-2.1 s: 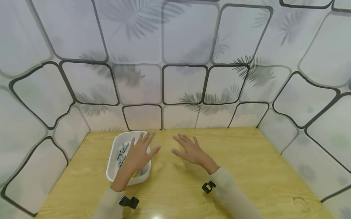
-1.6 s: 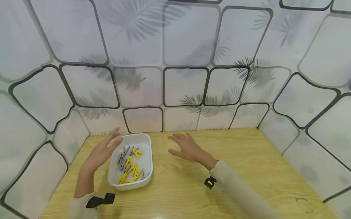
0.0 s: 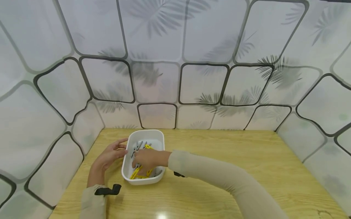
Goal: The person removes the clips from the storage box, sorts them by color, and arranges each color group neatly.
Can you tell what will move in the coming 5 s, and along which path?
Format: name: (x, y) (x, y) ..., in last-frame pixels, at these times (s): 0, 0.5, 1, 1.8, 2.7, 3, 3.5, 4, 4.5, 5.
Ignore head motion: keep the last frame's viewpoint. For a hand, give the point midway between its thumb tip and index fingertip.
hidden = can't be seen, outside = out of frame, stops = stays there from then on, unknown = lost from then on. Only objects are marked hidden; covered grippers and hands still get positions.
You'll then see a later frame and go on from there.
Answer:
yellow clothespin: (135, 173) (135, 174) (140, 172) (141, 169) (147, 147) (161, 131) (185, 127) (195, 134) (196, 140) (195, 141)
right hand: (136, 172) (137, 173) (143, 171) (142, 167) (150, 147) (163, 133) (184, 129) (195, 136) (195, 141) (194, 144)

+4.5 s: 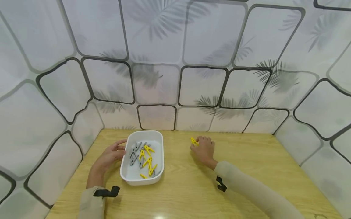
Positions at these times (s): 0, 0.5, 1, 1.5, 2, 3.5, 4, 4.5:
right hand: (194, 143) (193, 146) (192, 146) (192, 144) (191, 143) (149, 145) (149, 150) (150, 152)

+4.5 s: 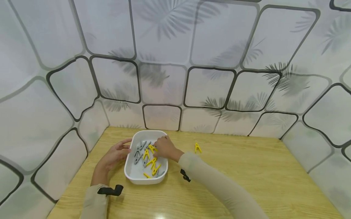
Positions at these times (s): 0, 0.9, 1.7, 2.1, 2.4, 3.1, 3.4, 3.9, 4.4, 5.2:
yellow clothespin: (152, 148) (150, 149) (150, 144) (150, 143) (150, 144) (164, 137) (177, 133) (195, 134) (207, 136) (206, 146)
right hand: (154, 152) (153, 150) (152, 146) (152, 145) (153, 146) (167, 140) (178, 136) (195, 138) (205, 139) (205, 150)

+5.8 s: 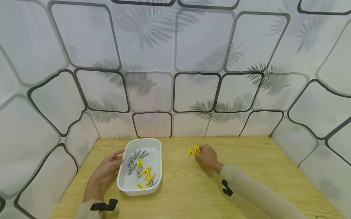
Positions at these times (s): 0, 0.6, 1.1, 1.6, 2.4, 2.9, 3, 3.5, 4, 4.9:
right hand: (200, 154) (200, 156) (196, 155) (196, 153) (189, 145) (170, 146) (166, 148) (153, 166) (150, 173) (151, 175)

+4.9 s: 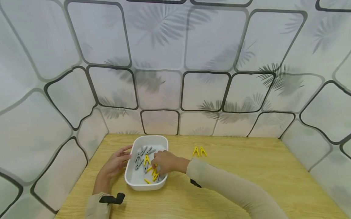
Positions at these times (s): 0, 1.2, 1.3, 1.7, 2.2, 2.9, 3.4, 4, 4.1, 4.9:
yellow clothespin: (155, 176) (155, 175) (155, 174) (154, 173) (151, 170) (148, 166) (158, 153) (187, 136) (192, 134) (211, 138)
right hand: (157, 172) (157, 172) (157, 172) (157, 172) (154, 170) (153, 166) (162, 154) (189, 139) (193, 138) (212, 141)

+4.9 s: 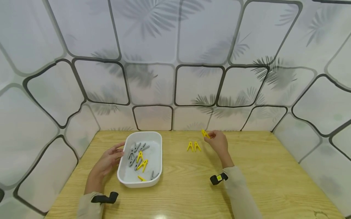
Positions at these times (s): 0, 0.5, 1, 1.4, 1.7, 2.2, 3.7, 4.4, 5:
yellow clothespin: (205, 134) (204, 139) (203, 142) (203, 143) (203, 144) (203, 145) hidden (204, 146) (204, 146)
right hand: (206, 137) (205, 142) (205, 146) (204, 147) (204, 146) (204, 144) (179, 137) (144, 161) (142, 169)

